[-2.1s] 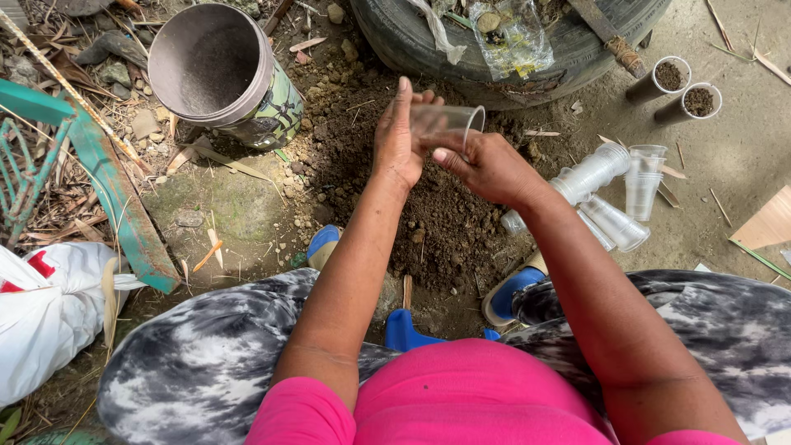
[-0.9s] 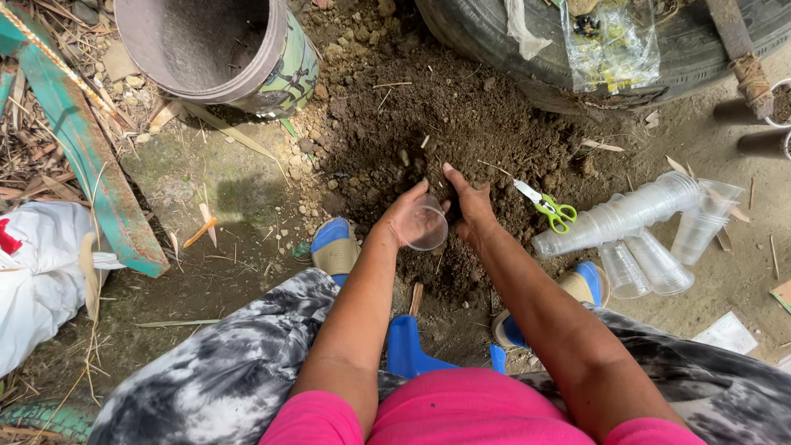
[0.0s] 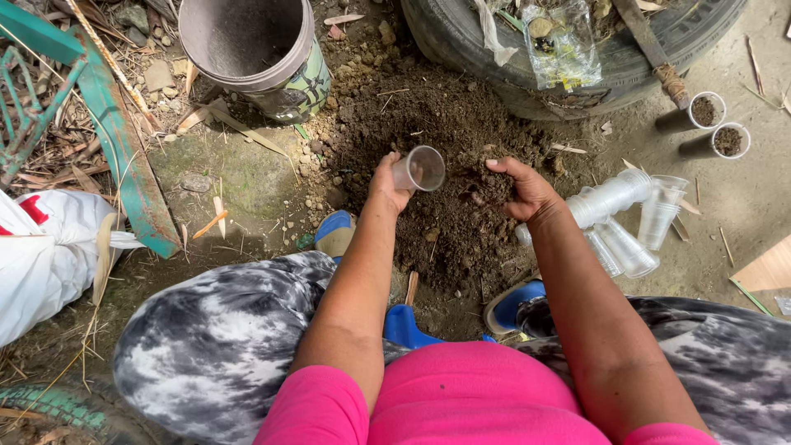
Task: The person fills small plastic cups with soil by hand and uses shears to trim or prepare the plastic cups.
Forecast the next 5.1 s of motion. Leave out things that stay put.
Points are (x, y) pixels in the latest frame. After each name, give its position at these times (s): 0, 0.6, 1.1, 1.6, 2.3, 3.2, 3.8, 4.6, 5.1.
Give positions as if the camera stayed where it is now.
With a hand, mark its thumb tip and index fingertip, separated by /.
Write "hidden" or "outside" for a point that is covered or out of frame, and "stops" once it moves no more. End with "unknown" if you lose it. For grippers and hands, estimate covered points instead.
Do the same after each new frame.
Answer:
clear plastic cup: (419, 169) (443, 174) (438, 178) (437, 176) (383, 156) (391, 175) (426, 174) (446, 180) (409, 163)
left hand: (395, 154)/(402, 157) (427, 165)/(439, 169) (428, 152)/(447, 155) (427, 148)/(447, 152) (368, 143)/(381, 139) (370, 160)/(383, 160) (407, 153)/(427, 153) (434, 157)/(451, 161) (406, 149)/(434, 151)
right hand: (492, 163)/(484, 159) (456, 181)/(473, 136) (430, 156)/(444, 147) (430, 152)/(442, 140) (493, 149)/(486, 173) (432, 179)/(437, 175) (434, 160)/(428, 152) (451, 200)/(448, 181) (485, 202)/(494, 155)

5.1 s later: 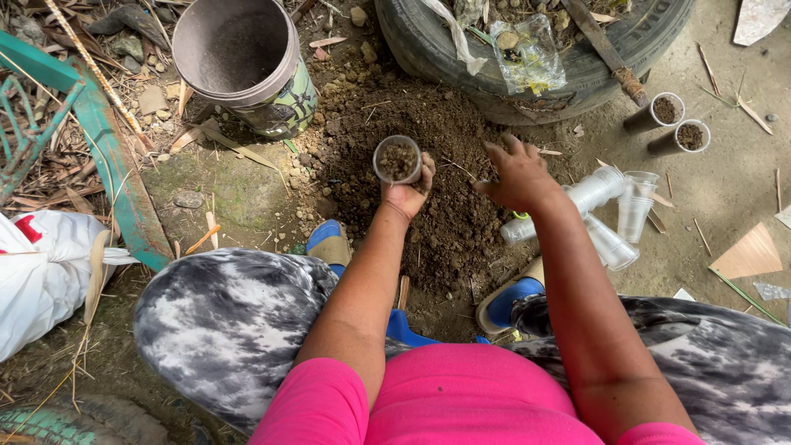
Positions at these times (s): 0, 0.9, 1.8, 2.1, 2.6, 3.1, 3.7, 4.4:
clear plastic cup: (398, 161) (467, 148) (387, 169) (393, 169) (422, 173) (429, 174) (414, 174) (425, 184)
left hand: (394, 147)/(421, 148) (389, 140)/(422, 138) (370, 145)/(381, 153) (374, 147)/(387, 155) (405, 167)/(419, 172) (414, 160)/(429, 170) (394, 170)/(407, 174) (410, 164)/(421, 173)
right hand: (471, 189)/(476, 145) (447, 176)/(461, 119) (415, 224)/(390, 209) (420, 206)/(415, 200) (440, 154)/(437, 148) (443, 160)/(435, 145) (449, 162)/(447, 154) (433, 166)/(446, 160)

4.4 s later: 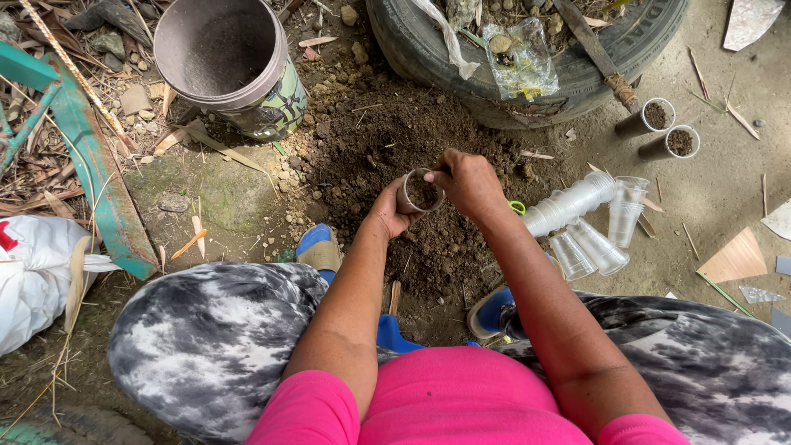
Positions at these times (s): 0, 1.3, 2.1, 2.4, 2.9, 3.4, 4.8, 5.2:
clear plastic cup: (419, 193) (413, 184) (386, 176) (388, 175) (406, 188) (438, 154) (427, 147) (415, 143)
left hand: (404, 173)/(415, 181) (394, 167)/(407, 172) (368, 167)/(387, 164) (368, 165)/(386, 166) (393, 166)/(405, 171) (417, 140)/(431, 142) (402, 128)/(423, 129) (396, 128)/(410, 130)
right hand: (427, 178)/(441, 171) (431, 162)/(447, 176) (464, 192)/(461, 198) (475, 221)/(473, 219) (461, 221)/(470, 232) (438, 156)/(473, 104) (416, 167)/(421, 145) (480, 101)/(485, 112)

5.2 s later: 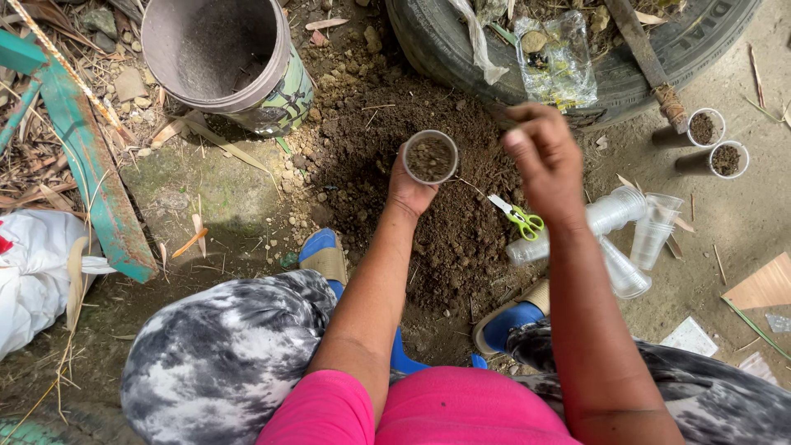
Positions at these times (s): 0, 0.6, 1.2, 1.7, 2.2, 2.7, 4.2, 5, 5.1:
clear plastic cup: (430, 158) (433, 159) (457, 159) (458, 153) (432, 127) (429, 142) (375, 147) (399, 159) (400, 161)
left hand: (409, 140)/(426, 142) (419, 138)/(433, 143) (440, 131)/(449, 140) (439, 127)/(446, 137) (403, 110)/(424, 108) (398, 120)/(420, 114) (346, 139)/(367, 134) (369, 151)/(386, 146) (372, 154)/(387, 150)
right hand: (509, 134)/(513, 146) (564, 112)/(568, 108) (555, 63)/(548, 55) (554, 55)/(560, 54) (440, 131)/(441, 117) (429, 162)/(421, 143) (407, 196)/(456, 174) (444, 188)/(461, 181) (448, 186)/(460, 183)

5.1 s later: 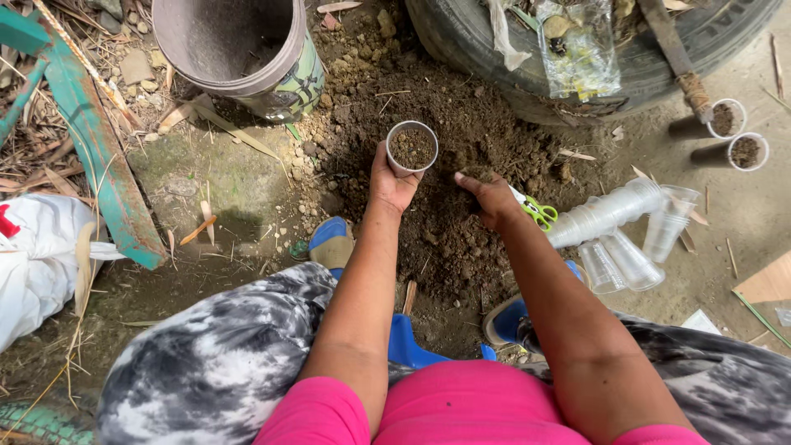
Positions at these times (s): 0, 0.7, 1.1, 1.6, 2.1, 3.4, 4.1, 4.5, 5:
clear plastic cup: (412, 148) (434, 177) (449, 179) (444, 172) (447, 168) (457, 175) (407, 157) (443, 167) (451, 171)
left hand: (383, 140)/(398, 136) (411, 161)/(422, 160) (429, 165)/(442, 166) (423, 156)/(444, 155) (423, 151)/(448, 150) (432, 151)/(455, 150) (393, 145)/(418, 142) (427, 149)/(448, 144) (431, 156)/(453, 154)
right hand: (461, 175)/(471, 172) (481, 172)/(481, 171) (461, 192)/(465, 170) (456, 197)/(461, 174) (458, 199)/(464, 176) (465, 179)/(487, 183) (447, 210)/(457, 173) (451, 211)/(443, 199) (528, 138)/(531, 143)

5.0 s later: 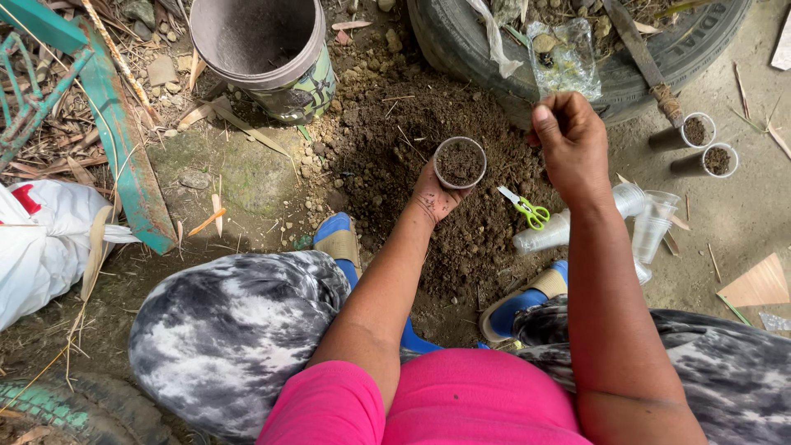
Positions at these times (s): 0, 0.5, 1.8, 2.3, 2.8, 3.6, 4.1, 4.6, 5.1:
clear plastic cup: (459, 164) (459, 154) (474, 163) (463, 152) (475, 159) (472, 157) (482, 168) (466, 152) (494, 155)
left hand: (441, 149)/(460, 150) (434, 140)/(452, 141) (453, 140)/(475, 143) (438, 137)/(460, 139) (452, 138)/(471, 140) (449, 137)/(468, 139) (465, 141)/(479, 148) (440, 140)/(460, 139) (434, 137)/(463, 132)
right hand: (532, 116)/(535, 122) (467, 173)/(475, 153) (489, 150)/(494, 142) (484, 162)/(485, 154) (492, 152)/(495, 140) (492, 152)/(510, 145) (513, 134)/(520, 137) (481, 176)/(527, 99) (472, 177)/(478, 122)

